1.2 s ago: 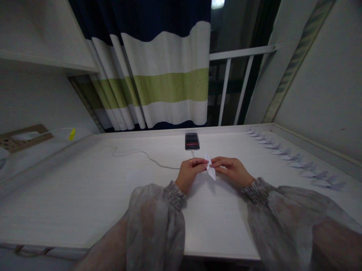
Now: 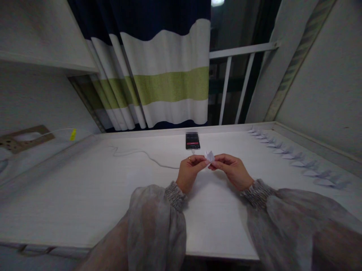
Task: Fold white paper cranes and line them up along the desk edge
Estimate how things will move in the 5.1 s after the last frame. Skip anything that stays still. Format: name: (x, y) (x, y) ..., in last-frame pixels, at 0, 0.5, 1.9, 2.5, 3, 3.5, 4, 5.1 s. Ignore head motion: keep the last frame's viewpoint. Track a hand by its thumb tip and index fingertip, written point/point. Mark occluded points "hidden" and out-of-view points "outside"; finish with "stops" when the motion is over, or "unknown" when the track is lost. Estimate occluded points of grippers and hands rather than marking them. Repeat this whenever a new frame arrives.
white paper crane: (210, 157) (211, 159) (210, 158) (211, 160) (204, 162) (205, 164) (207, 162) (207, 168)
left hand: (209, 162)/(207, 160) (210, 164)/(207, 162) (211, 164)/(202, 159) (212, 165)/(200, 160) (210, 162)/(209, 165) (209, 161)/(208, 166) (214, 165)/(213, 167) (199, 153)/(208, 168)
right hand: (212, 163)/(212, 161) (214, 164)/(214, 162) (210, 163)/(216, 163) (212, 165)/(224, 157) (206, 168)/(210, 165) (206, 168)/(211, 170) (209, 168)/(215, 172) (209, 171)/(215, 174)

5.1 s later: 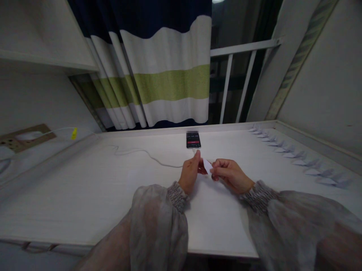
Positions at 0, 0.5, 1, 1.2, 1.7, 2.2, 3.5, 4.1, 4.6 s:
white paper crane: (208, 166) (206, 160) (208, 159) (208, 160) (208, 159) (207, 160) (209, 159) stops
left hand: (200, 151)/(209, 167) (205, 156)/(205, 161) (213, 162)/(211, 160) (215, 167)/(211, 157) (215, 166)/(212, 158) stops
right hand: (210, 170)/(216, 173) (211, 161)/(211, 160) (212, 160)/(210, 160) (212, 160)/(209, 160) (213, 161)/(211, 162) (213, 162)/(212, 164) stops

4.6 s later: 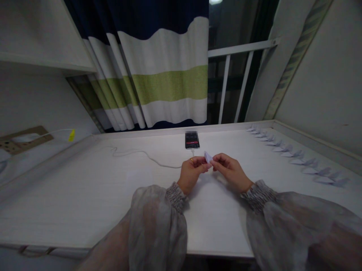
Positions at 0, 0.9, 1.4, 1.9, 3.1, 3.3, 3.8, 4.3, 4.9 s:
white paper crane: (208, 158) (209, 158) (209, 159) (208, 158) (208, 159) (208, 160) (209, 162) (210, 163) (211, 165)

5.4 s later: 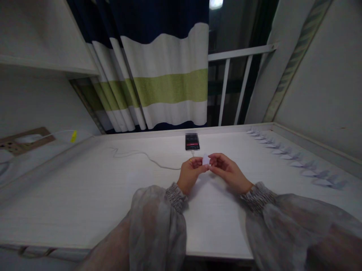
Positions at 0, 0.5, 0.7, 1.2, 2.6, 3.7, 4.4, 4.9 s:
left hand: (211, 166)/(207, 161) (211, 167)/(208, 162) (209, 166)/(202, 160) (210, 167)/(204, 162) (209, 169)/(207, 164) (210, 169)/(203, 164) (210, 167)/(202, 161) (208, 166)/(198, 160)
right hand: (209, 167)/(209, 157) (210, 165)/(212, 163) (210, 164)/(213, 162) (211, 164)/(214, 162) (211, 168)/(211, 165) (211, 168)/(214, 161) (209, 168)/(212, 168) (208, 167)/(210, 169)

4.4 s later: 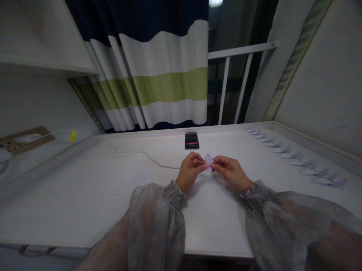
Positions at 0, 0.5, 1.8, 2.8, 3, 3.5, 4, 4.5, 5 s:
left hand: (210, 166)/(201, 160) (208, 165)/(198, 159) (209, 162)/(209, 160) (210, 166)/(202, 159) (209, 166)/(202, 159) (211, 169)/(205, 164) (211, 168)/(204, 159) (211, 167)/(206, 163) (211, 167)/(206, 165)

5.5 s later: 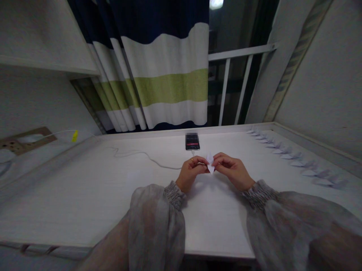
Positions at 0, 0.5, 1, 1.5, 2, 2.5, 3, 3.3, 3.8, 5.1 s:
left hand: (208, 167)/(207, 164) (212, 168)/(201, 161) (211, 167)/(199, 161) (211, 166)/(197, 159) (209, 166)/(196, 159) (210, 167)/(198, 157) (208, 167)/(197, 158) (208, 167)/(196, 158) (208, 162)/(201, 159) (210, 164)/(208, 163)
right hand: (214, 166)/(213, 168) (211, 166)/(213, 159) (210, 165)/(213, 168) (209, 165)/(212, 168) (208, 166)/(213, 172) (209, 167)/(215, 172) (208, 168)/(213, 174) (208, 168)/(213, 174) (210, 164)/(216, 169) (213, 162)/(214, 165)

